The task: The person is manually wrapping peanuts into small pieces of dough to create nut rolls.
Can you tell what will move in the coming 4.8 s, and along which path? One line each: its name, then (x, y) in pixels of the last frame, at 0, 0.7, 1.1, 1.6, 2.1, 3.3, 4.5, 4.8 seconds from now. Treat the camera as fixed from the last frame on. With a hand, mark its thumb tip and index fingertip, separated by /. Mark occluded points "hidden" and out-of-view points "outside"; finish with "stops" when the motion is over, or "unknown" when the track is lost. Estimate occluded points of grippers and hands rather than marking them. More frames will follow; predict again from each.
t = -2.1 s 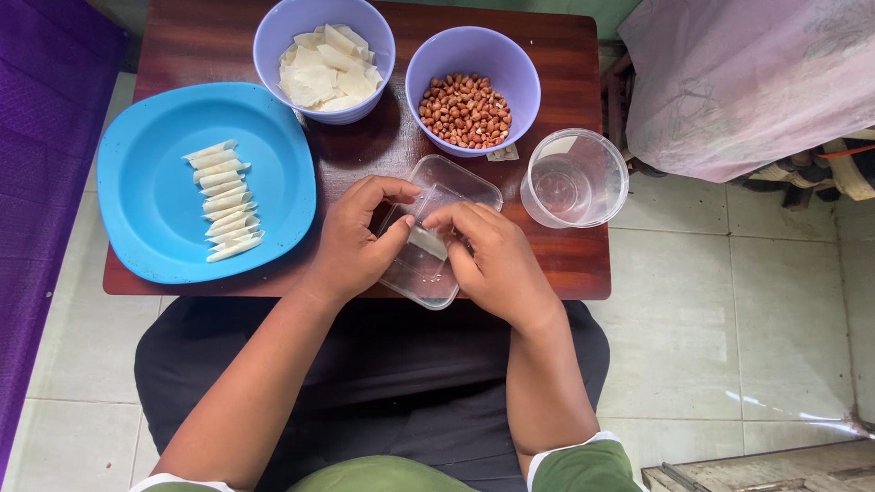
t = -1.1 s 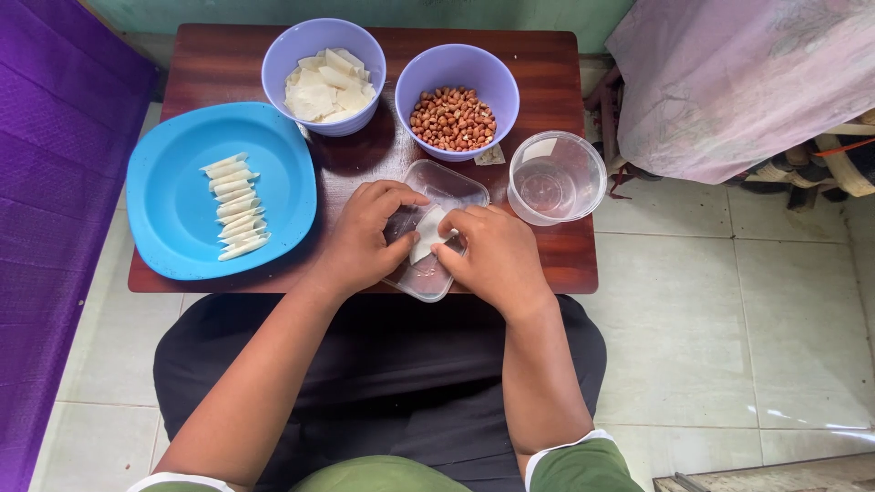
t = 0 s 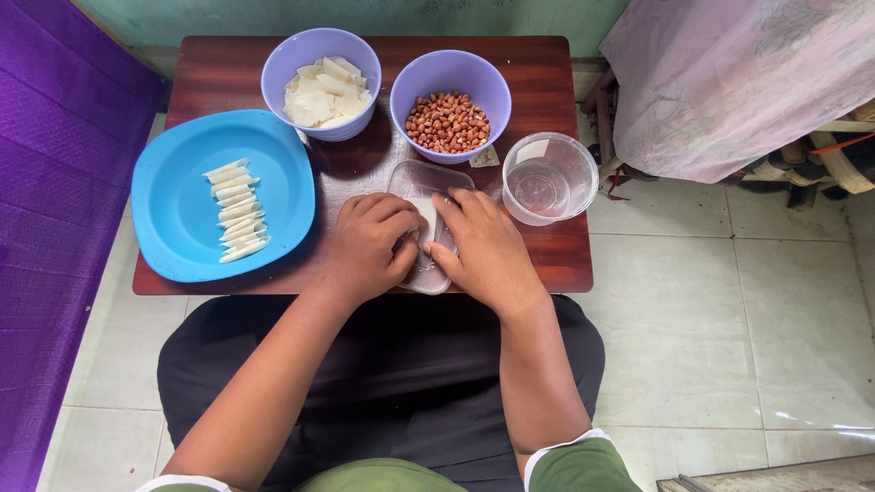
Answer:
left hand: (414, 235)/(420, 228) (407, 245)/(416, 205) (407, 251)/(414, 197) (410, 227)/(416, 205) (426, 134)/(431, 124) (444, 115)/(457, 95) (438, 124)/(442, 123) (442, 125)/(441, 126)
right hand: (431, 249)/(435, 200) (412, 239)/(419, 193) (407, 240)/(416, 179) (453, 213)/(445, 194) (468, 123)/(465, 133) (457, 131)/(462, 107) (455, 126)/(456, 121) (450, 130)/(459, 125)

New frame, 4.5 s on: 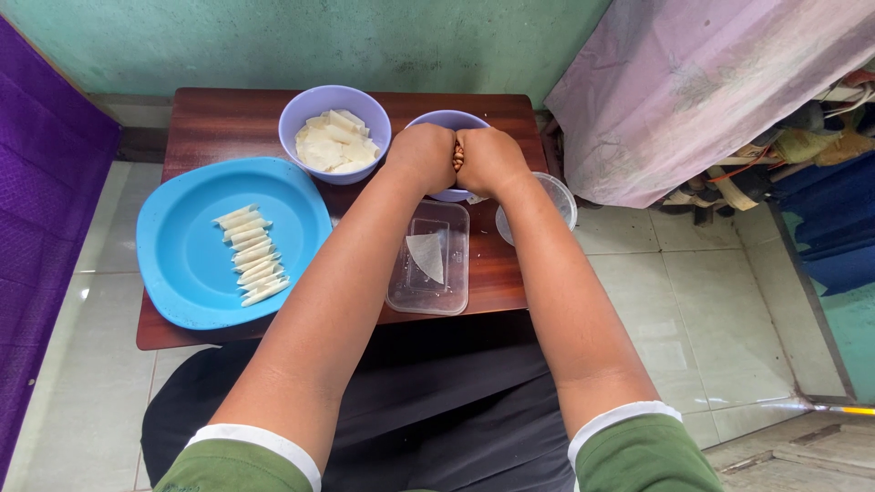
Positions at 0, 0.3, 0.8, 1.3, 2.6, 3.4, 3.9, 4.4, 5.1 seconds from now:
left hand: (445, 164)/(446, 163) (447, 164)/(444, 165) (449, 163)/(447, 150) (445, 163)/(448, 154) (446, 167)/(447, 158) (447, 166)/(447, 150) (439, 182)/(444, 172) (449, 168)/(440, 152) (440, 177)/(440, 173)
right hand: (459, 165)/(458, 161) (452, 168)/(457, 164) (454, 161)/(458, 150) (456, 163)/(459, 160) (461, 168)/(459, 155) (463, 163)/(457, 155) (470, 179)/(465, 173) (471, 159)/(468, 145) (466, 168)/(455, 167)

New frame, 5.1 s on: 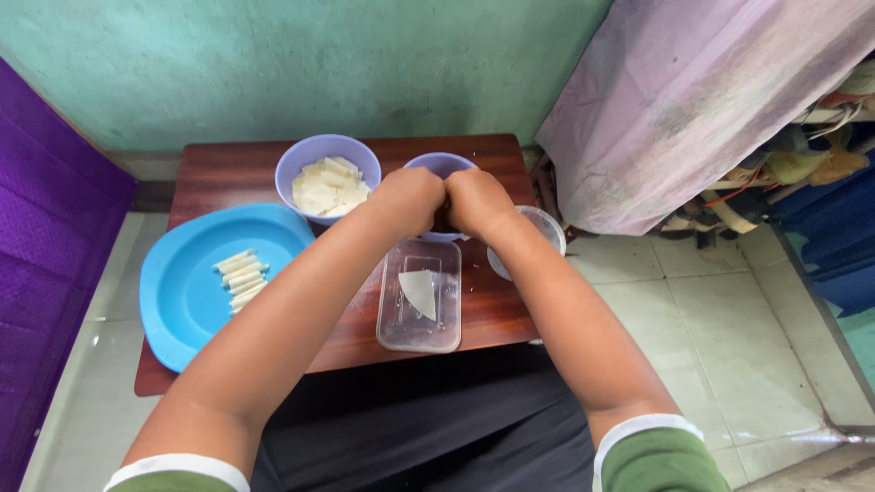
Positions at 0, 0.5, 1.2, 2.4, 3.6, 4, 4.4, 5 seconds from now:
pinch of peanuts: hidden (451, 197) (427, 307) hidden hidden hidden hidden hidden
left hand: (427, 218)/(427, 214) (426, 213)/(426, 212) (429, 314)/(421, 309) (406, 283)/(398, 276) (407, 272)/(402, 259) (414, 274)/(400, 265) (414, 278)/(402, 266) (416, 281)/(411, 267)
right hand: (451, 208)/(442, 208) (456, 208)/(447, 197) (430, 306)/(424, 301) (434, 273)/(434, 264) (436, 270)/(440, 263) (432, 278)/(435, 274) (436, 271)/(441, 264) (435, 272)/(437, 265)

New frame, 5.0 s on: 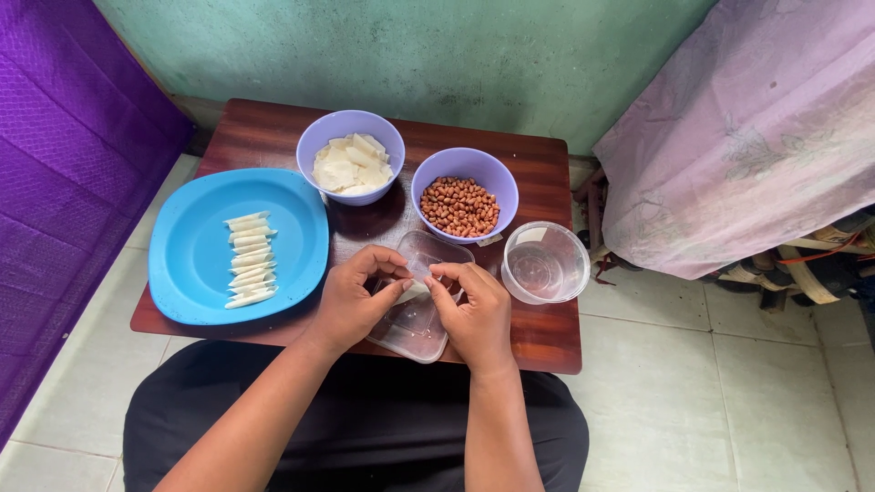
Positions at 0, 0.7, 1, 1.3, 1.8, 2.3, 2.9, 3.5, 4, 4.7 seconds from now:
triangular white dough wrapper: (409, 291) (407, 295) (408, 294) (405, 298) (404, 299) (403, 300) (403, 299) (401, 300) (399, 301) (391, 307)
right hand: (427, 277)/(430, 271) (430, 283)/(421, 278) (428, 283)/(419, 278) (420, 285)/(415, 281) (417, 284)/(412, 285) (416, 286)/(414, 284) (420, 285)/(417, 280) (417, 286)/(417, 285) (413, 288)/(415, 287) (407, 292)/(412, 289)

